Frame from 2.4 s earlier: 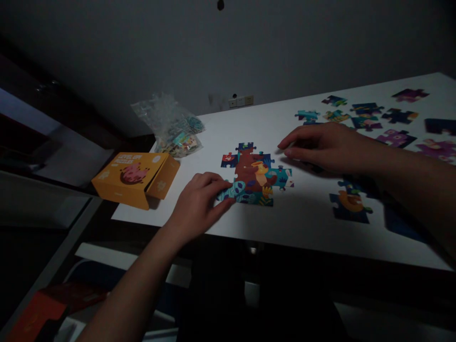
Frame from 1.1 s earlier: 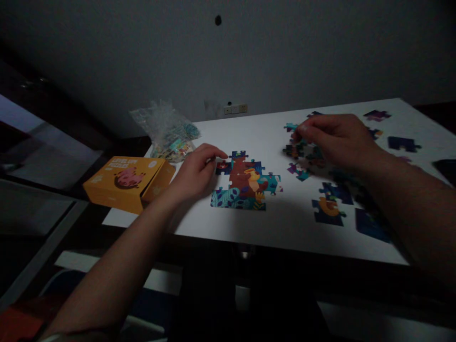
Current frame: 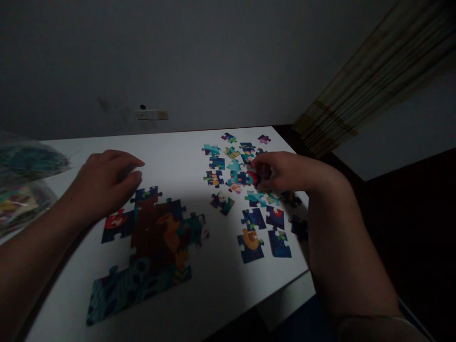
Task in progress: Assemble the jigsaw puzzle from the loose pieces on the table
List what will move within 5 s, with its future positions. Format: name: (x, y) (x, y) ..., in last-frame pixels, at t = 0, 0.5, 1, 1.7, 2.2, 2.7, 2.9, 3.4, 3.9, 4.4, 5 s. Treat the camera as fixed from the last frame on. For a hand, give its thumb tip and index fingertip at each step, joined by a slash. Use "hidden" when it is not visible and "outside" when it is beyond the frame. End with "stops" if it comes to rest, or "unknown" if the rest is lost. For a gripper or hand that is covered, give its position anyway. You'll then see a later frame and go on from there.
red, teal and navy puzzle piece: (252, 178) (252, 178) (252, 178) (252, 178) (252, 178) (252, 178) (252, 178) (251, 178) (223, 207) (221, 211) (221, 211)
right hand: (256, 189)/(253, 177) (238, 180)/(238, 170) (242, 164)/(238, 159) (237, 176)/(224, 166) (238, 178)/(224, 156) (249, 158)/(244, 153) (262, 171)/(256, 169) (252, 190)/(247, 178) (215, 191)/(215, 195) (212, 175)/(214, 193) (213, 187)/(212, 191)

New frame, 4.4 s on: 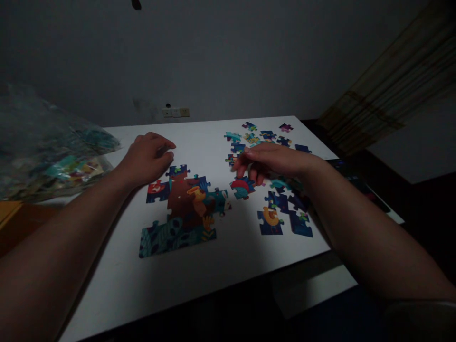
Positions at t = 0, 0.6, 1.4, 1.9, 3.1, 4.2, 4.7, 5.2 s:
red, teal and navy puzzle piece: (242, 187) (242, 187) (239, 156) (237, 157) (239, 165) (235, 183) (234, 186) (228, 181)
right hand: (234, 153)/(235, 172) (235, 164)/(233, 170) (237, 158)/(238, 152) (235, 149)/(233, 146) (235, 155)/(233, 154) (231, 162)/(229, 160) (246, 195)/(220, 165) (236, 180)/(225, 162)

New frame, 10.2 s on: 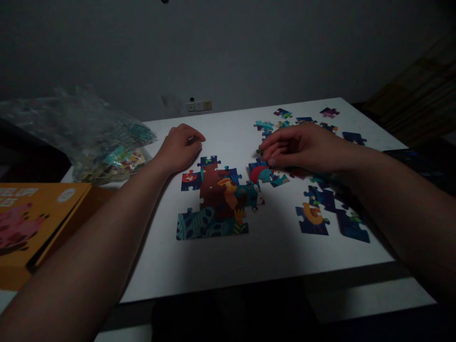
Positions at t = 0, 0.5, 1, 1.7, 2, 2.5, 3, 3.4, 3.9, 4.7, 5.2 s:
red, teal and navy puzzle piece: (259, 173) (259, 173) (259, 173) (204, 184) (195, 199) (189, 203) (191, 202) (185, 201) stops
right hand: (265, 169)/(258, 154) (266, 169)/(258, 154) (266, 170)/(258, 155) (210, 187)/(206, 175) (192, 197)/(186, 191) (189, 200)/(183, 196) (197, 197)/(182, 191) (188, 184)/(194, 181) unknown

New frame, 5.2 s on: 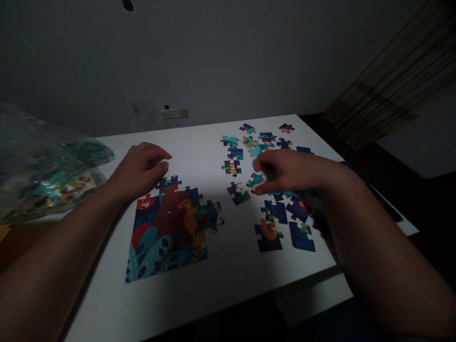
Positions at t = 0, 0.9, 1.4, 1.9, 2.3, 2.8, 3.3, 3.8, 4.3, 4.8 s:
teal and pink puzzle piece: (256, 181) (257, 173) (240, 163) stops
navy puzzle piece with orange animal: (269, 236) (269, 236) (269, 236) (269, 236) (269, 236) (269, 236) (259, 212) (258, 206) stops
navy puzzle piece with small green tip: (274, 212) (274, 212) (274, 212) (274, 212) (274, 212) (262, 203) (253, 189) stops
navy edge puzzle piece with green motif: (302, 237) (302, 237) (302, 237) (302, 237) (297, 232) (283, 216) hidden hidden hidden (273, 194)
indigo puzzle piece with red motif: (298, 210) (298, 210) (298, 210) (298, 210) (298, 210) (284, 196) (271, 179) (271, 177) stops
right hand: (255, 191)/(260, 176) (264, 162)/(255, 157) (292, 134)/(284, 133) (322, 147)/(309, 133) (303, 254)/(292, 226) (270, 245)/(271, 208) (254, 219)/(260, 186) (251, 217)/(253, 183) (261, 177)/(255, 169) (253, 159)/(252, 150)

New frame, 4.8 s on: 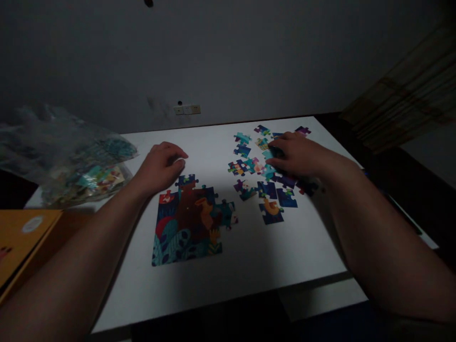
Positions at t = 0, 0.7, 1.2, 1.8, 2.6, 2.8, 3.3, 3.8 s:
light turquoise puzzle piece: hidden (292, 128) (293, 151) (294, 147) (274, 151) (271, 151) stops
left hand: (184, 162)/(187, 159) (183, 161)/(185, 159) (182, 159)/(181, 157) stops
right hand: (267, 161)/(266, 151) (292, 128)/(291, 121) (290, 149)/(289, 150) (290, 135)/(290, 138) (276, 149)/(280, 145) (278, 146)/(276, 141) (295, 140)/(288, 139) (312, 141)/(305, 136)

